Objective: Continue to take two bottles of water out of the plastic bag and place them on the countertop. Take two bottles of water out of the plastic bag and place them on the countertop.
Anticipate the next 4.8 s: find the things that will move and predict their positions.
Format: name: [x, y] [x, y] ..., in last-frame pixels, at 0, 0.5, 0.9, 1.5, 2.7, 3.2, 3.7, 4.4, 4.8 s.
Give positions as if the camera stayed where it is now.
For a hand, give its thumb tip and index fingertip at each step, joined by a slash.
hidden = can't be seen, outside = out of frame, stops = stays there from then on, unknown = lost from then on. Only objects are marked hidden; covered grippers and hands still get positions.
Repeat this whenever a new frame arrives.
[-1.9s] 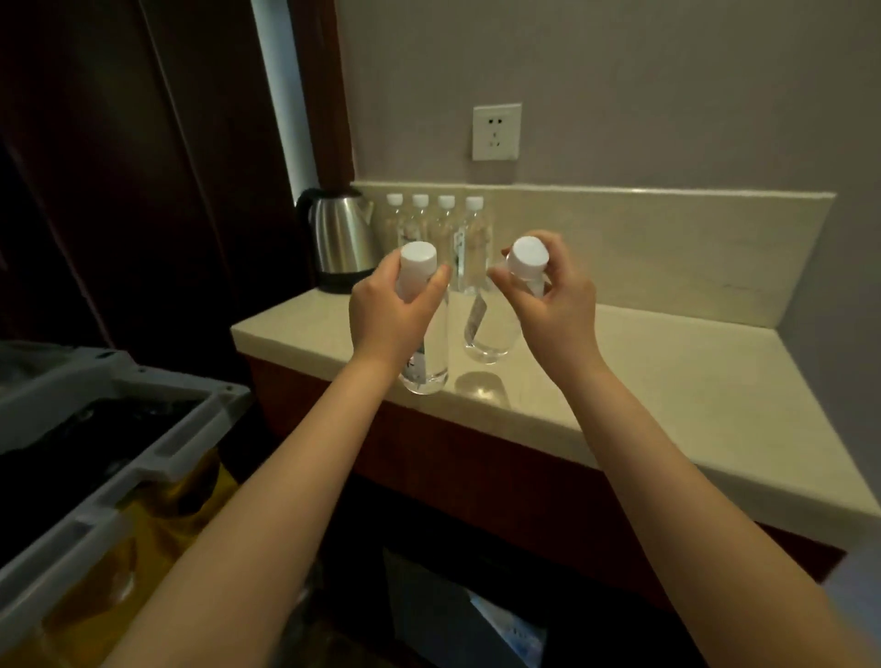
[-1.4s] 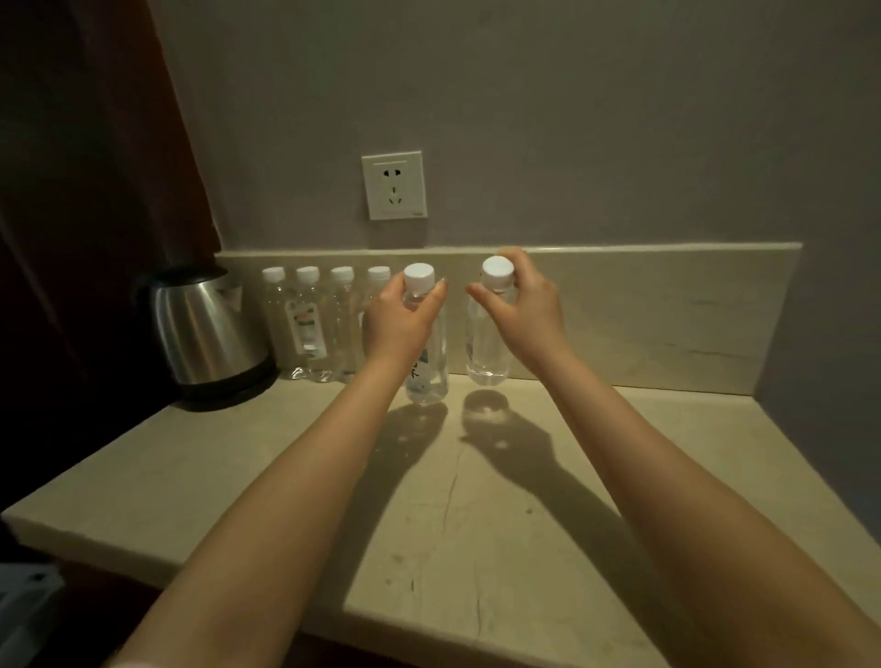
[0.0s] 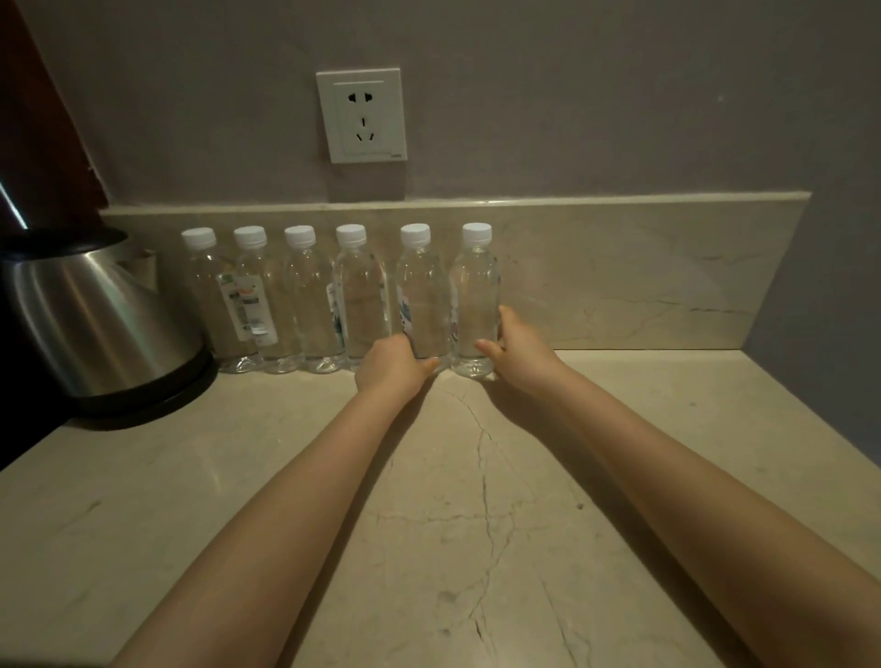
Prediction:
clear water bottle with white cap: [423, 298] [406, 300] [397, 303] [397, 303] hidden hidden hidden hidden hidden
clear water bottle with white cap: [475, 300] [452, 301] [448, 301] [448, 301] hidden hidden hidden hidden hidden
left hand: [437, 357]/[411, 358] [416, 356]/[391, 363] [396, 332]/[388, 350] [465, 350]/[460, 351] outside unknown
right hand: [477, 341]/[489, 316] [461, 344]/[477, 335] [448, 337]/[459, 341] [510, 367]/[513, 366] outside unknown

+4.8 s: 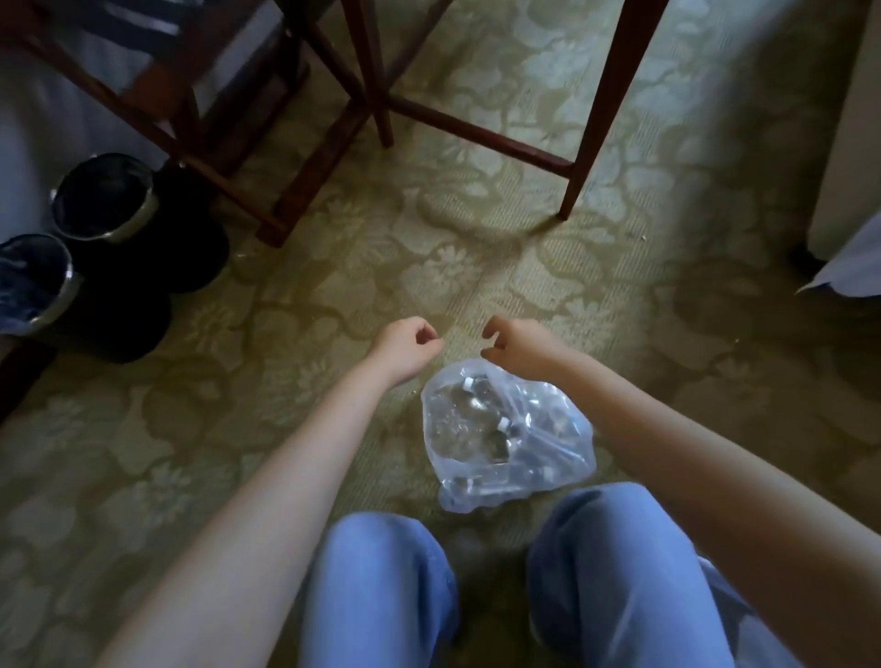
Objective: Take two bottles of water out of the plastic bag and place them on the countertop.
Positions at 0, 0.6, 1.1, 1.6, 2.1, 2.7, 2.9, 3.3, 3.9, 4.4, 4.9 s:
clear water bottle with white cap: [504, 399] [495, 393] [482, 395] [449, 378] [428, 372] [430, 381] [425, 377] [441, 401] [416, 401] [300, 395] hidden
clear water bottle with white cap: [541, 445] [541, 445] [541, 445] [541, 445] [541, 445] [529, 441] [502, 424] [477, 413] [461, 400] [379, 384] hidden
left hand: [443, 342]/[439, 343] [455, 378]/[454, 377] [443, 390]/[445, 364] [426, 386]/[425, 348] [441, 388]/[433, 357] [442, 394]/[438, 362] [438, 391]/[428, 357] [454, 402]/[442, 380] [433, 416]/[419, 385] [338, 406]/[296, 355] unknown
right hand: [482, 348]/[486, 333] [475, 407]/[471, 394] [465, 406]/[463, 391] [446, 351]/[454, 333] [472, 348]/[473, 343] [492, 433]/[493, 424] [480, 427]/[474, 409] [472, 411]/[471, 396] [454, 398]/[456, 381] [350, 375]/[366, 341] unknown

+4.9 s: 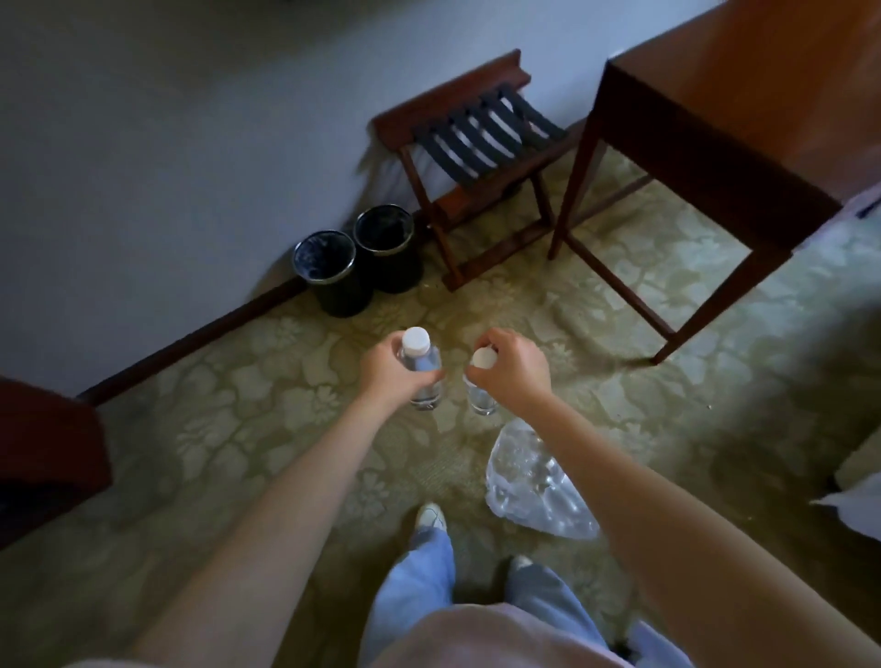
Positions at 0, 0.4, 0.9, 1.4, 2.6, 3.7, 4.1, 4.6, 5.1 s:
clear water bottle with white cap: [421, 369] [199, 481] outside hidden outside outside outside outside outside
clear water bottle with white cap: [482, 383] [296, 449] outside hidden outside outside outside outside outside
left hand: [444, 370]/[416, 340] [251, 439]/[199, 417] outside unknown
right hand: [471, 368]/[478, 355] [284, 400]/[284, 379] outside unknown

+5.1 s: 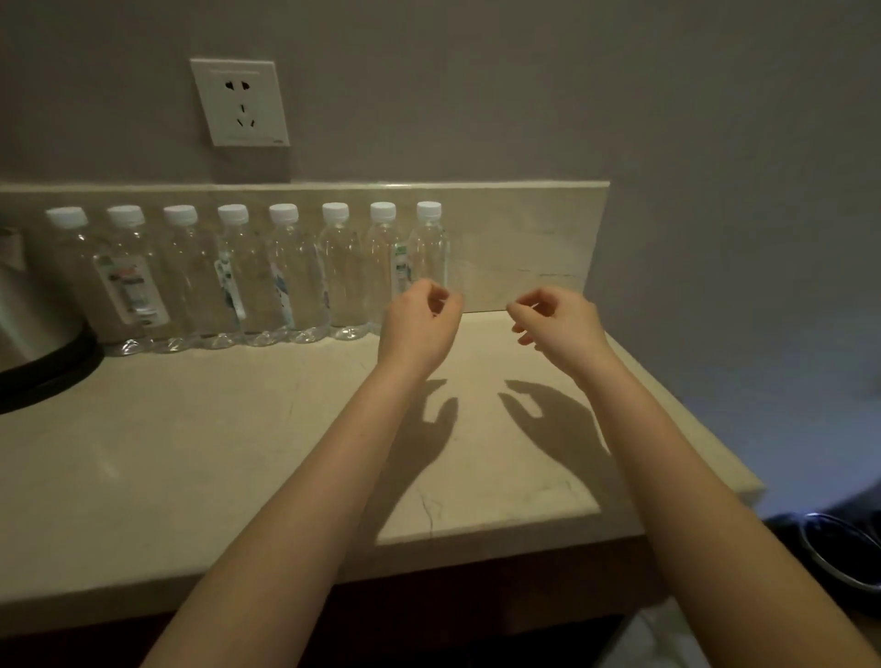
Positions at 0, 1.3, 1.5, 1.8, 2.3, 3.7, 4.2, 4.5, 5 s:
left hand: [454, 287]/[447, 295] outside outside outside outside outside outside outside outside
right hand: [510, 303]/[509, 311] outside outside outside outside outside outside outside outside

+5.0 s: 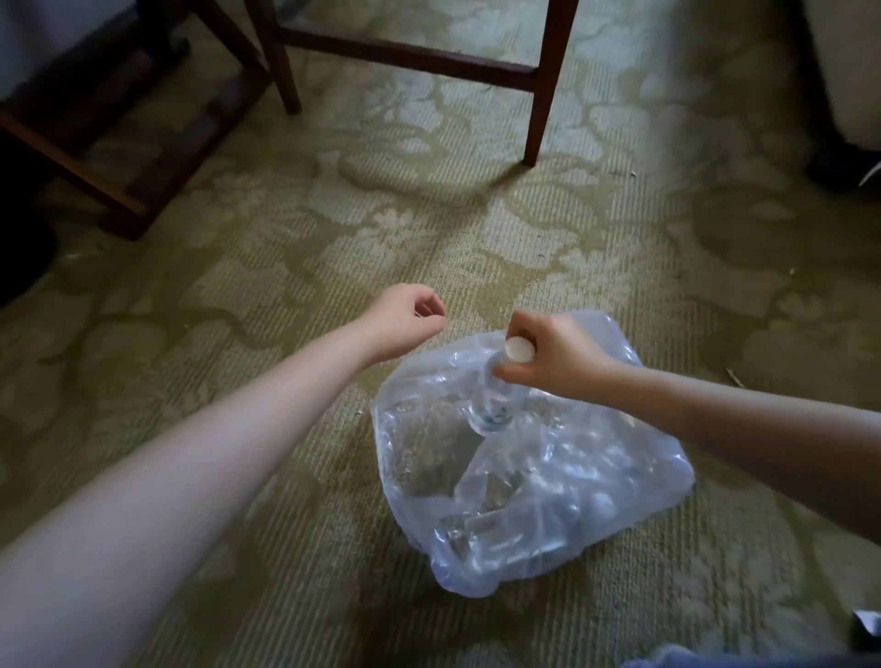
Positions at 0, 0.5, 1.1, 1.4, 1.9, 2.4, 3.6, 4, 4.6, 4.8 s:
clear water bottle with white cap: [501, 388] [458, 339] [416, 376] [423, 408] [440, 434] [430, 425] [363, 405] outside hidden hidden
clear water bottle with white cap: hidden hidden [517, 539] [517, 539] [529, 534] [470, 462] [459, 376] [211, 19] hidden hidden
left hand: [447, 322]/[448, 321] [508, 345]/[475, 285] [447, 357]/[430, 325] [463, 379]/[441, 366] [471, 423]/[462, 401] [458, 419]/[444, 388] [378, 379]/[346, 369] [53, 99]/[17, 113] unknown
right hand: [492, 366]/[516, 347] [458, 267]/[498, 277] [471, 508]/[460, 492] [483, 593]/[462, 583] [537, 521]/[525, 499] [489, 453]/[469, 418] [439, 350]/[453, 333] [222, 32]/[281, 43] unknown

